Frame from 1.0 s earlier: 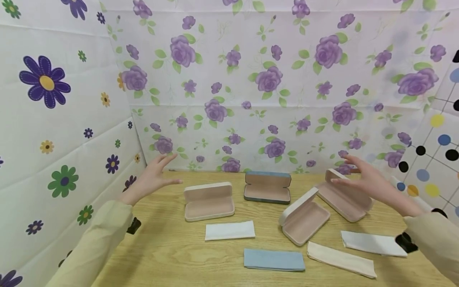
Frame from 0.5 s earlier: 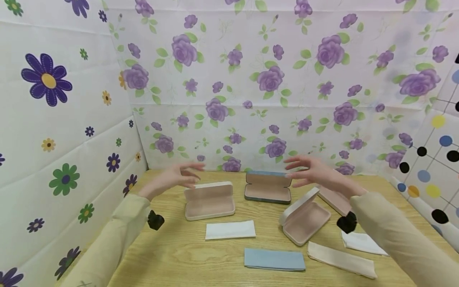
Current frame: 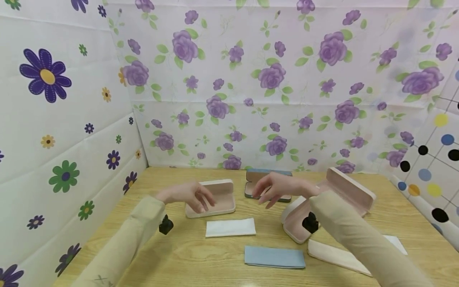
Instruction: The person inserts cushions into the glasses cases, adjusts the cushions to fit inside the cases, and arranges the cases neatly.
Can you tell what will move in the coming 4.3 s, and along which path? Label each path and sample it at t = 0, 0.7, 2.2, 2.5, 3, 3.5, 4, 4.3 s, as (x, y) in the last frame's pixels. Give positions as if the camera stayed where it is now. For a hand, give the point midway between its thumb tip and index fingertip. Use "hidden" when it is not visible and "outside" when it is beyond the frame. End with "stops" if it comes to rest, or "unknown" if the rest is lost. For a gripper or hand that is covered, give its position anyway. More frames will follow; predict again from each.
white folded cloth: (230, 228) (230, 228) (223, 210) (219, 206) (216, 204) (211, 203) stops
left hand: (208, 205) (210, 219) (205, 204) (203, 199) (198, 200) (196, 199) stops
right hand: (254, 196) (244, 215) (238, 205) (235, 199) (233, 196) (226, 197) stops

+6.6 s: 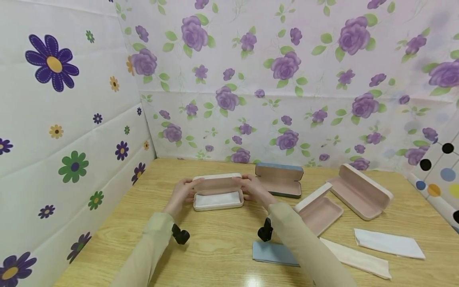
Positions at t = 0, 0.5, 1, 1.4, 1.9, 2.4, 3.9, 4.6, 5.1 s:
left hand: (197, 178) (200, 177) (200, 179) (200, 180) (200, 183) (201, 186) (200, 188) (200, 191) (199, 192)
right hand: (235, 175) (234, 175) (235, 175) (233, 178) (234, 180) (234, 182) (234, 184) (234, 188) (234, 189)

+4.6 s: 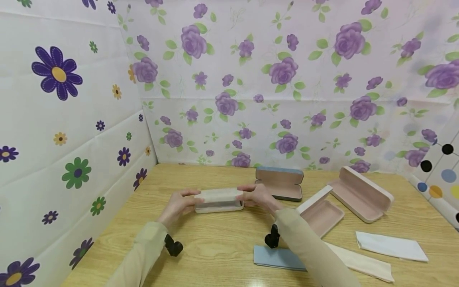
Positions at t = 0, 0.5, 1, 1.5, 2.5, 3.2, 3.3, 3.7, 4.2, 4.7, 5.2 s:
white glasses case: (219, 200) (218, 199) (211, 195) (204, 190) (197, 185) (201, 189) stops
left hand: (200, 195) (200, 196) (192, 190) (186, 184) (179, 181) (178, 168) (178, 163) (186, 148) (225, 147) (264, 177) (264, 217)
right hand: (235, 191) (235, 193) (228, 191) (220, 188) (214, 184) (222, 167) (224, 162) (244, 142) (267, 144) (293, 162) (310, 205)

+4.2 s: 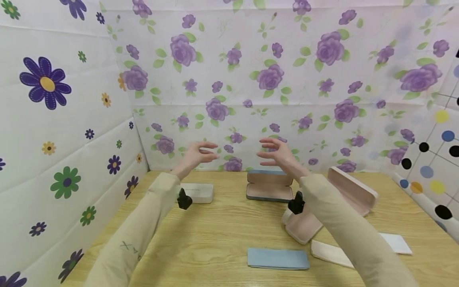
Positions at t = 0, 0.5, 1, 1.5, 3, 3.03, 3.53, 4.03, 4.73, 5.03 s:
blue folded cloth: (278, 259) (278, 259) (278, 259) (278, 259) (277, 243) (277, 241) (288, 225) (299, 224) (307, 220) (308, 221)
left hand: (216, 151) (254, 179) (255, 219) (253, 237) (251, 232) (251, 231) (262, 221) (275, 228) (284, 225) (285, 226)
right hand: (256, 147) (282, 164) (299, 204) (298, 237) (296, 241) (296, 239) (305, 217) unknown

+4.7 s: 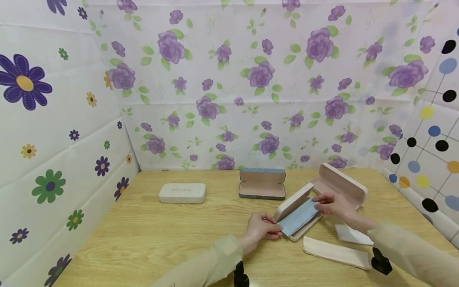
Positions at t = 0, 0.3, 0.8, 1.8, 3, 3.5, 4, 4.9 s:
left hand: (276, 223) (277, 224) (280, 222) (276, 221) (273, 211) (266, 200) (267, 195) (268, 194)
right hand: (310, 201) (309, 202) (311, 201) (310, 202) (311, 200) (310, 200) (310, 191) (307, 196)

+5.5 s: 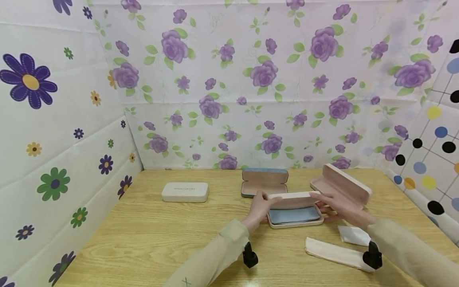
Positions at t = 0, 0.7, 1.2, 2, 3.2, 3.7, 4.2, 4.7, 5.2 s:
white glasses case: (295, 210) (295, 211) (295, 213) (296, 213) (275, 213) (256, 211) (238, 209) (209, 212) (191, 213)
left hand: (271, 196) (271, 200) (270, 203) (270, 212) (250, 209) (231, 206) (213, 205) (186, 207) (169, 209)
right hand: (312, 193) (315, 196) (315, 197) (312, 206) (294, 208) (275, 208) (257, 206) (230, 209) (212, 211)

